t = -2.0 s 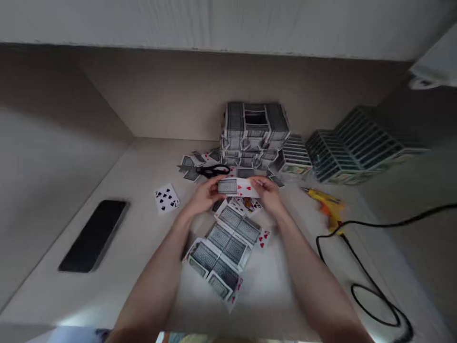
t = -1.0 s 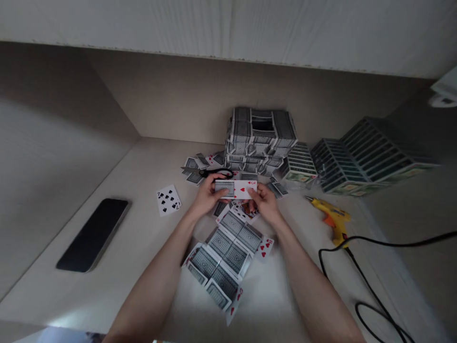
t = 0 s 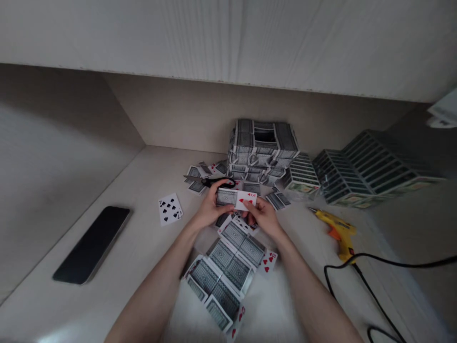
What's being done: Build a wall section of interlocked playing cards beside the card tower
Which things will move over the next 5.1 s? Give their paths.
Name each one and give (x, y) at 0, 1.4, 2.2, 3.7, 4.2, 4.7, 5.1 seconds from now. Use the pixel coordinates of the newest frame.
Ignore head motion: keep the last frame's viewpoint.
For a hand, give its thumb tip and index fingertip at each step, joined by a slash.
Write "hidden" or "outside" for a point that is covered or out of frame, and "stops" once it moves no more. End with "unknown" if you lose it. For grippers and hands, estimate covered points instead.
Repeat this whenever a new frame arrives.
strip of interlocked grey-backed cards: (226, 197) (221, 194) (223, 195) (228, 199) (229, 201) (234, 203) (236, 202)
left hand: (236, 207)/(228, 183) (228, 207)/(223, 186) (230, 206)/(225, 186) (229, 197)/(224, 195) (230, 199)/(226, 196) stops

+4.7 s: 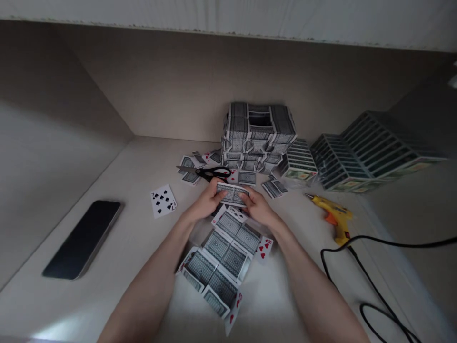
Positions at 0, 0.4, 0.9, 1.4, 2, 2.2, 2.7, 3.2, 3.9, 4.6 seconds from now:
strip of interlocked grey-backed cards: (228, 192) (231, 191) (229, 188) (226, 182) (223, 179) (226, 181) (226, 180) (226, 180) (225, 180) (227, 186)
folded red hearts card: (241, 195) (239, 192) (239, 189) (236, 181) (233, 177) (236, 180) (235, 178) (235, 178) (235, 178) hidden
folded grey-backed card: (270, 189) (270, 189) (263, 185) (257, 182) (256, 181) (254, 180) (253, 181) (253, 182) (253, 181) (251, 185)
left hand: (227, 192)/(224, 188) (227, 190)/(223, 186) (227, 189)/(222, 184) (225, 190)/(220, 173) (223, 187)/(217, 175) (225, 189)/(220, 176) (224, 187)/(219, 175) (226, 188)/(219, 175) (227, 188)/(221, 173) (226, 192)/(224, 180)
right hand: (241, 195)/(236, 195) (251, 188)/(245, 187) (265, 189)/(268, 178) (261, 183)/(266, 178) (258, 182)/(263, 180) (258, 182)/(263, 180) (256, 183)/(262, 179) (254, 184)/(259, 180) (254, 183)/(261, 181) (251, 186)/(255, 173)

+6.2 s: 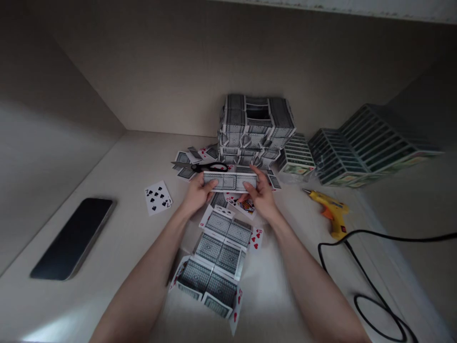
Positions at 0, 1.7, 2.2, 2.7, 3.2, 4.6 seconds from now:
strip of interlocked grey-backed cards: (226, 182) (229, 185) (231, 186) (231, 186) (231, 186) (217, 169)
left hand: (221, 180)/(216, 179) (224, 183)/(220, 185) (227, 185)/(221, 189) (221, 181)/(221, 191) (223, 185)/(222, 190) (209, 174)/(207, 167)
right hand: (244, 183)/(250, 167) (240, 185)/(243, 173) (238, 186)/(242, 174) (236, 189)/(244, 175) (238, 190)/(244, 175) (264, 176)/(262, 176)

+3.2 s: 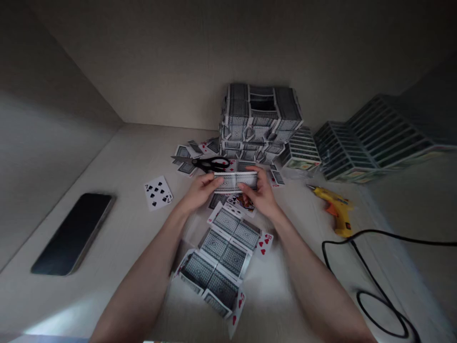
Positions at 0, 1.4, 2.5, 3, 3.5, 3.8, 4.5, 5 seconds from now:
strip of interlocked grey-backed cards: (233, 182) (218, 164) (221, 169) (222, 170) (222, 169) (222, 169) stops
left hand: (225, 181)/(224, 186) (210, 169)/(208, 162) (213, 172)/(211, 162) (213, 173)/(211, 163) (213, 173)/(212, 163) (213, 173)/(212, 162) (214, 174)/(212, 164) (218, 175)/(208, 165)
right hand: (240, 185)/(246, 170) (267, 171)/(265, 172) (260, 170)/(263, 169) (261, 170)/(263, 170) (260, 171)/(261, 171) (259, 170)/(261, 172) (260, 171)/(260, 172) (253, 174)/(256, 177)

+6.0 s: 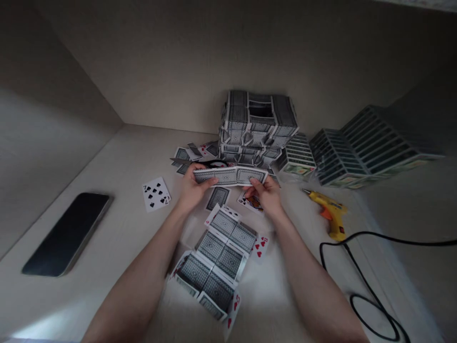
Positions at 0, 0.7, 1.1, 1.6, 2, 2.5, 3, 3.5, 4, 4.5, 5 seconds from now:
folded grey-backed card: (251, 177) (249, 180) (247, 181) (245, 181) (245, 181) (245, 181) (237, 166) (240, 169) (239, 168) (240, 169) (242, 173)
folded grey-backed card: hidden hidden hidden hidden hidden hidden hidden (247, 181) (248, 184) (255, 181) (257, 178)
right hand: (251, 179)/(253, 182) (248, 181)/(249, 187) (243, 183)/(247, 188) (240, 184)/(243, 188) (239, 184)/(242, 189) (239, 185)/(242, 190) (251, 179)/(251, 174) (239, 186)/(247, 170) (236, 190)/(247, 176) (240, 184)/(257, 168) (246, 183)/(257, 169)

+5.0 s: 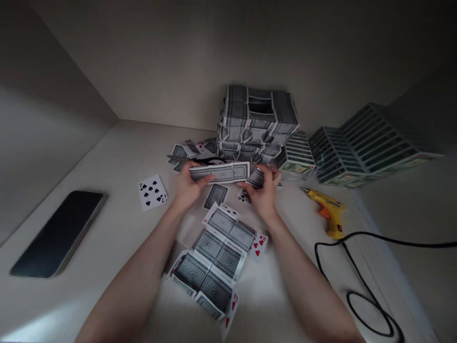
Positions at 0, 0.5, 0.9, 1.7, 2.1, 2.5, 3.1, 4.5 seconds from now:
strip of interlocked grey-backed cards: (219, 173) (219, 174) (220, 176) (226, 179) (226, 179) (224, 180) (225, 182) (228, 180)
folded grey-backed card: (256, 176) (252, 177) (256, 175) (262, 178) (262, 177) (255, 178) (248, 182) (250, 182)
right hand: (245, 181)/(256, 167) (240, 184)/(254, 163) (252, 177)/(259, 168) (259, 173)/(263, 176) (258, 172)/(264, 175) (251, 177)/(257, 174) (241, 184)/(247, 178) (237, 186)/(249, 183)

